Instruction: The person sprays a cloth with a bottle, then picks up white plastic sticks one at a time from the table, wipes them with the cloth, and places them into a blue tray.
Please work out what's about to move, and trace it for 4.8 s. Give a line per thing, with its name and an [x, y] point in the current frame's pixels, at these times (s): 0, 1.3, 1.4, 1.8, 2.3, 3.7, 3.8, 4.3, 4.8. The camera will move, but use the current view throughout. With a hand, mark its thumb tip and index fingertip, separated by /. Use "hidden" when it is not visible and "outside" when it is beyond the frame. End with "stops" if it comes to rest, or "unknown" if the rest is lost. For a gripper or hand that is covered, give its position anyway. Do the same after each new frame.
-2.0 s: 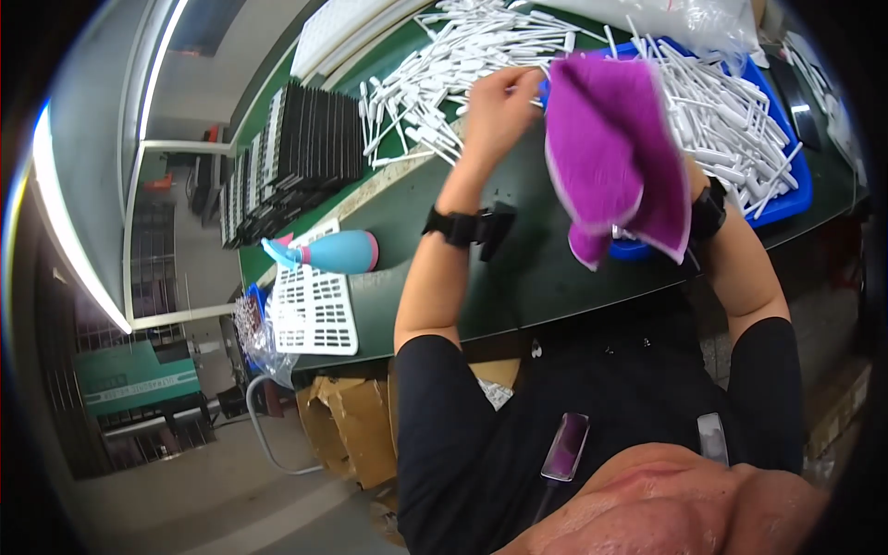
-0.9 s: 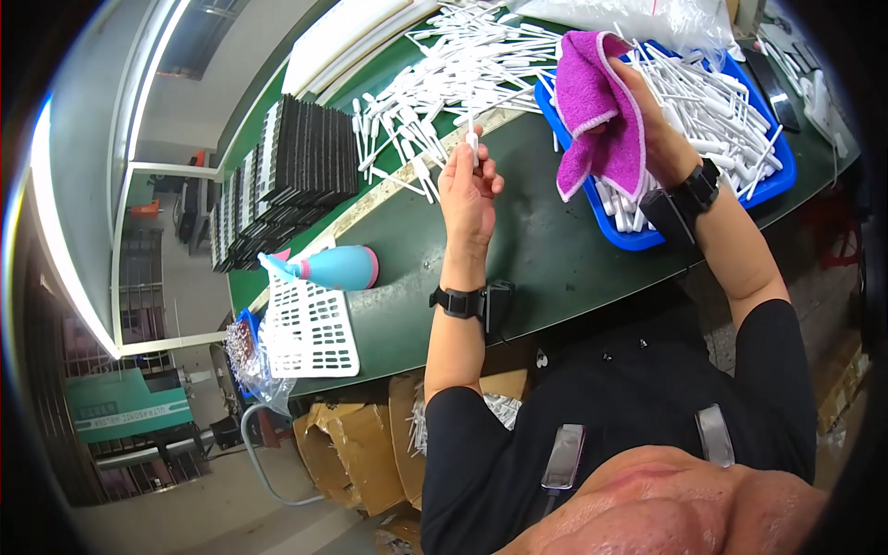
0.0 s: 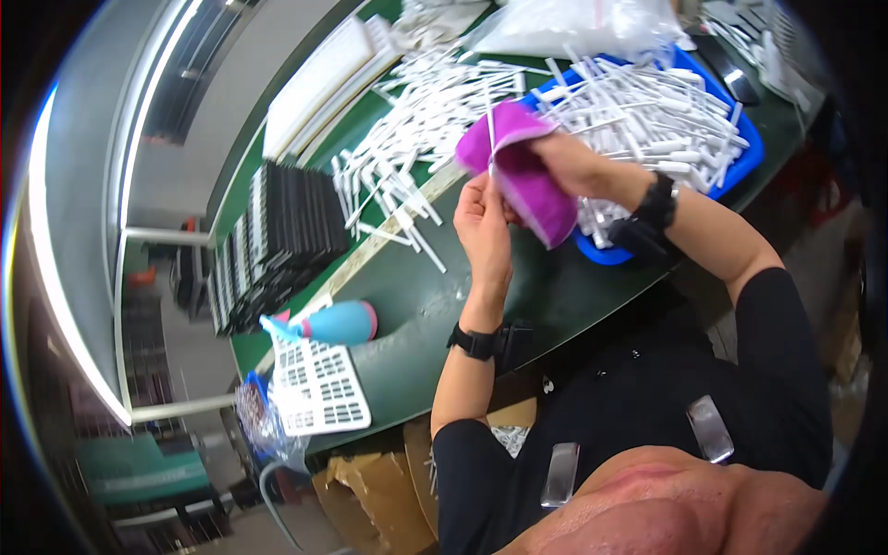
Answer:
purple cloth: [520, 166] [530, 205] [541, 193] [596, 135] [592, 169] [558, 130] [559, 132] [546, 137] [549, 136]
white plastic stick: [491, 142] [437, 141] [447, 114] [502, 43] hidden hidden hidden hidden hidden
white plastic stick: hidden hidden hidden hidden hidden [470, 168] [470, 169] [446, 174] [562, 188]
left hand: [494, 180]/[501, 172] [392, 120]/[416, 122] [389, 97]/[413, 101] outside/[493, 9] [545, 72]/[551, 86] [444, 196]/[454, 185] [441, 195]/[450, 183] [433, 193]/[441, 179] [559, 198]/[567, 213]
right hand: [521, 128]/[498, 139] [486, 159]/[478, 182] [502, 138]/[497, 165] [577, 90]/[566, 120] [577, 117]/[546, 136] [548, 71]/[556, 100] [549, 71]/[556, 99] [538, 80]/[523, 102] [552, 87]/[546, 105]

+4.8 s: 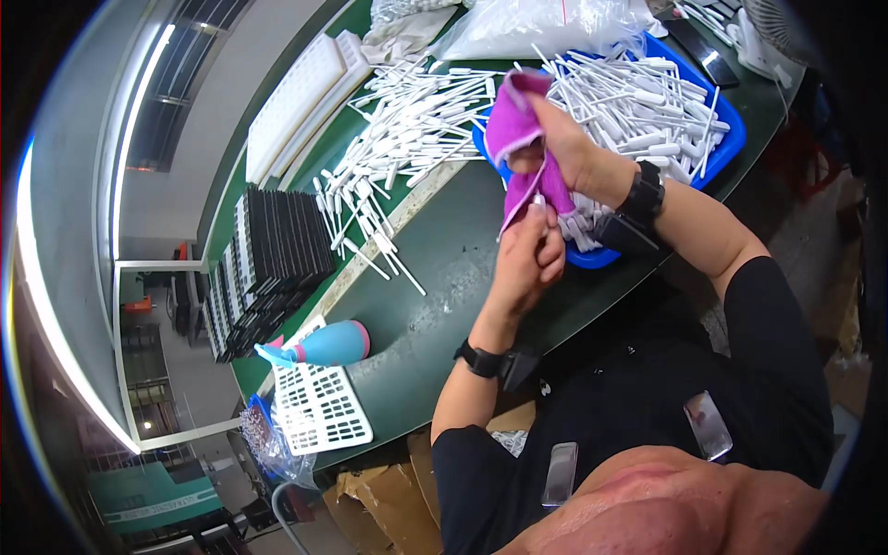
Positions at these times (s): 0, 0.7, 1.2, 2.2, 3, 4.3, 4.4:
purple cloth: [522, 146] [496, 235] [525, 227] [522, 165] [520, 194] [512, 217] [510, 217]
white plastic stick: [538, 198] [443, 212] [405, 173] hidden hidden hidden hidden
white plastic stick: [401, 266] [401, 266] [401, 267] [402, 267] hidden [436, 200] [437, 199]
left hand: [536, 209]/[545, 223] [435, 213]/[457, 210] [350, 177]/[366, 171] [393, 243]/[382, 251] [488, 189]/[463, 132] [387, 195]/[413, 192] [387, 197]/[413, 193]
right hand: [521, 95]/[516, 114] [478, 223]/[472, 236] [511, 215]/[504, 238] [523, 95]/[499, 122] [481, 170]/[466, 171] [483, 206]/[469, 205] [481, 206]/[468, 205]

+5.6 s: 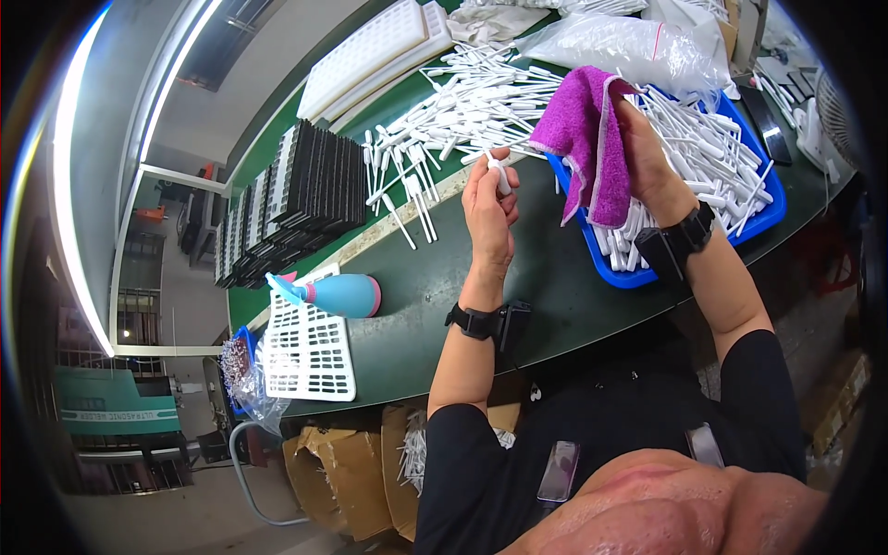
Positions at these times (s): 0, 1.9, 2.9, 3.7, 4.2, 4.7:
purple cloth: [588, 142] [628, 181] [602, 155] [595, 146] [593, 143] [571, 157]
white plastic stick: [415, 208] hidden [491, 146] [513, 160] [506, 159] [546, 151]
left hand: [496, 172]/[505, 153] [615, 152]/[619, 143] [456, 166]/[467, 170] [472, 182]/[483, 184] [471, 183]/[479, 185] [536, 188]/[542, 187]
right hand: [610, 94]/[576, 96] [644, 153]/[610, 152] [608, 96]/[583, 109] [619, 95]/[588, 92] [619, 96]/[588, 91] [588, 116]/[563, 120]

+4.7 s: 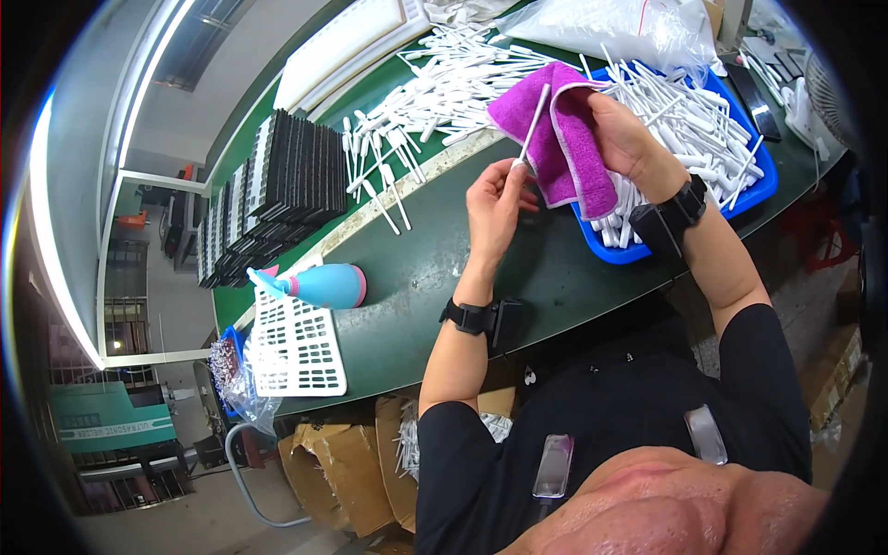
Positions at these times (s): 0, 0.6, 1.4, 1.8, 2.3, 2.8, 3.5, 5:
purple cloth: [558, 135] [559, 129] [589, 266] [592, 256] [572, 147] [579, 141] [579, 139] [585, 121]
white plastic stick: [531, 129] [480, 141] [565, 66] hidden hidden hidden hidden hidden
white plastic stick: [379, 205] [379, 205] [379, 205] [379, 205] [379, 205] [385, 208] [459, 142] [591, 179]
left hand: [522, 168]/[528, 167] [490, 168]/[501, 156] [548, 78]/[563, 91] outside [347, 201]/[350, 204] [384, 173]/[377, 187] [447, 172]/[455, 156] [586, 208]/[599, 213]
right hand: [574, 93]/[548, 97] [580, 85]/[552, 86] [562, 240]/[532, 252] [570, 229]/[537, 248] [578, 87]/[542, 95] [580, 82]/[550, 86] [582, 80]/[554, 83] [590, 79]/[572, 89]

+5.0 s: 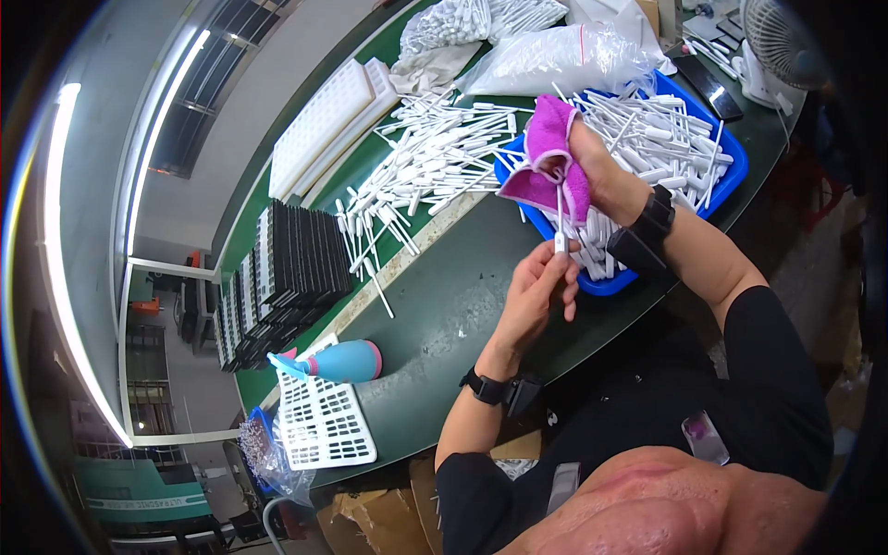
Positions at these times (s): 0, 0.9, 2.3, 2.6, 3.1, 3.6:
purple cloth: [549, 164] [511, 265] [553, 261] [543, 192] stops
white plastic stick: [561, 222] [445, 256] hidden hidden hidden hidden
white plastic stick: [377, 286] [377, 286] [377, 286] [377, 286] [357, 280] [384, 250]
left hand: [565, 248]/[579, 249] [408, 260]/[427, 250] [486, 168]/[498, 166] [364, 272]/[362, 277] [371, 244]/[372, 247] [430, 239]/[419, 231]
right hand: [545, 122]/[531, 137] [488, 251]/[479, 264] [561, 267]/[526, 263] [550, 139]/[523, 152] [544, 139]/[520, 153] [541, 144]/[517, 158]

